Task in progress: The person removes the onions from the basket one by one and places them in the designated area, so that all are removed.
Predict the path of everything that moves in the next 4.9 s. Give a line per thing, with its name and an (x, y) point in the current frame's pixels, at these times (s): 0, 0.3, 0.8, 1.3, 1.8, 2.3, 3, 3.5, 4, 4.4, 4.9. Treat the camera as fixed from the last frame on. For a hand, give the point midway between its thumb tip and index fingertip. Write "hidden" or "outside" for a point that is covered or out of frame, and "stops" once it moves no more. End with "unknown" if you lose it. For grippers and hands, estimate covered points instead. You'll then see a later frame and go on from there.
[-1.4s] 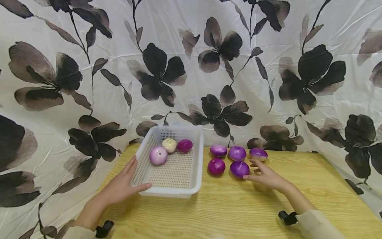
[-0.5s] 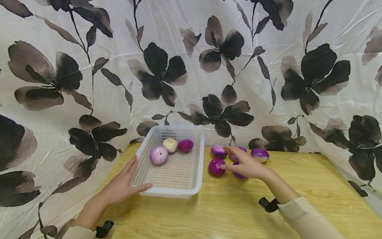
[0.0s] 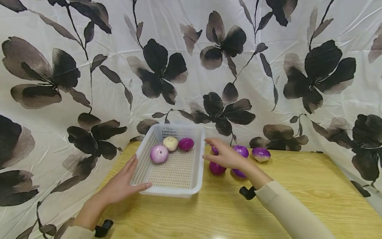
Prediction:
dark magenta onion: (186, 144) (186, 144) (186, 144) (184, 144) (181, 148) (181, 149) (178, 152) (178, 154) (178, 155) (177, 152) (184, 146)
right hand: (198, 147) (189, 142) (180, 143) (179, 144) (179, 149) (176, 150) (172, 153) (172, 156) (171, 157) (169, 151) (175, 146)

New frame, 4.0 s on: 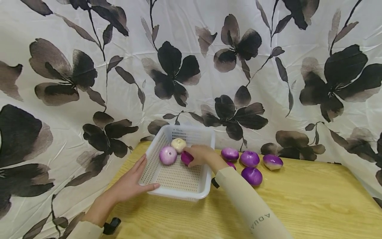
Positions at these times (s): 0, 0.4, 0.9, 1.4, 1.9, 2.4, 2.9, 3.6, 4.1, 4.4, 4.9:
dark magenta onion: (187, 157) (186, 154) (193, 148) (206, 150) (217, 155) (225, 161) (243, 168) (269, 169) (282, 176) (279, 180) (278, 180)
right hand: (180, 158) (178, 152) (185, 147) (198, 148) (207, 153) (215, 158) (232, 165) (260, 166) (271, 173) (269, 178) (267, 178)

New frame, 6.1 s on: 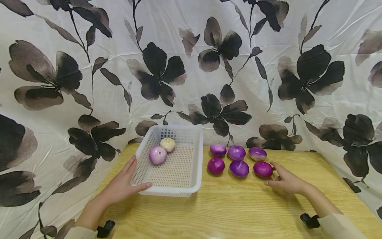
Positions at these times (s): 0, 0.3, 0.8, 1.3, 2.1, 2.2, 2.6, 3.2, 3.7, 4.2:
right hand: (260, 171) (262, 171) (244, 168) (228, 167) (200, 147) (198, 143) (187, 133) (167, 129) (157, 135) (155, 146)

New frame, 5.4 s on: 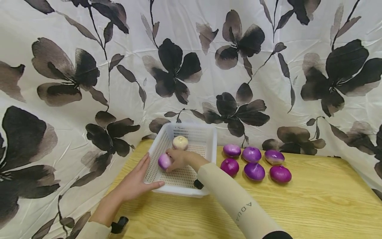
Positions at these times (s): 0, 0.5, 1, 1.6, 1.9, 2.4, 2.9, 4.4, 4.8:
pale lilac onion: (166, 161) (167, 157) (174, 147) (192, 155) (205, 159) (220, 164) (230, 175) (233, 189) (235, 191)
right hand: (161, 160) (162, 156) (170, 147) (187, 154) (198, 157) (211, 161) (220, 172) (224, 186) (226, 186)

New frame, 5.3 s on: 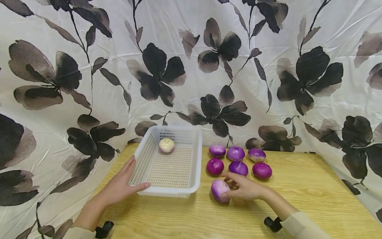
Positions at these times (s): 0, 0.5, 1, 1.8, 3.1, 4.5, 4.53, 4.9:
cream white onion: (167, 145) (167, 145) (167, 145) (167, 145) (167, 145) (159, 151) (159, 151) (155, 153)
right hand: (216, 185) (222, 181) (222, 171) (199, 153) (164, 128) (155, 151) (154, 152) (150, 154)

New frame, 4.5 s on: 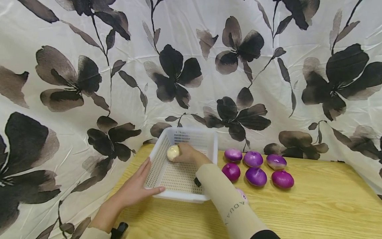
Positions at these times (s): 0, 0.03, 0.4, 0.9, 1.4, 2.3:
cream white onion: (174, 153) (173, 153) (170, 155) (178, 144) (196, 150) (234, 166)
right hand: (169, 153) (169, 154) (164, 156) (171, 145) (188, 151) (225, 163)

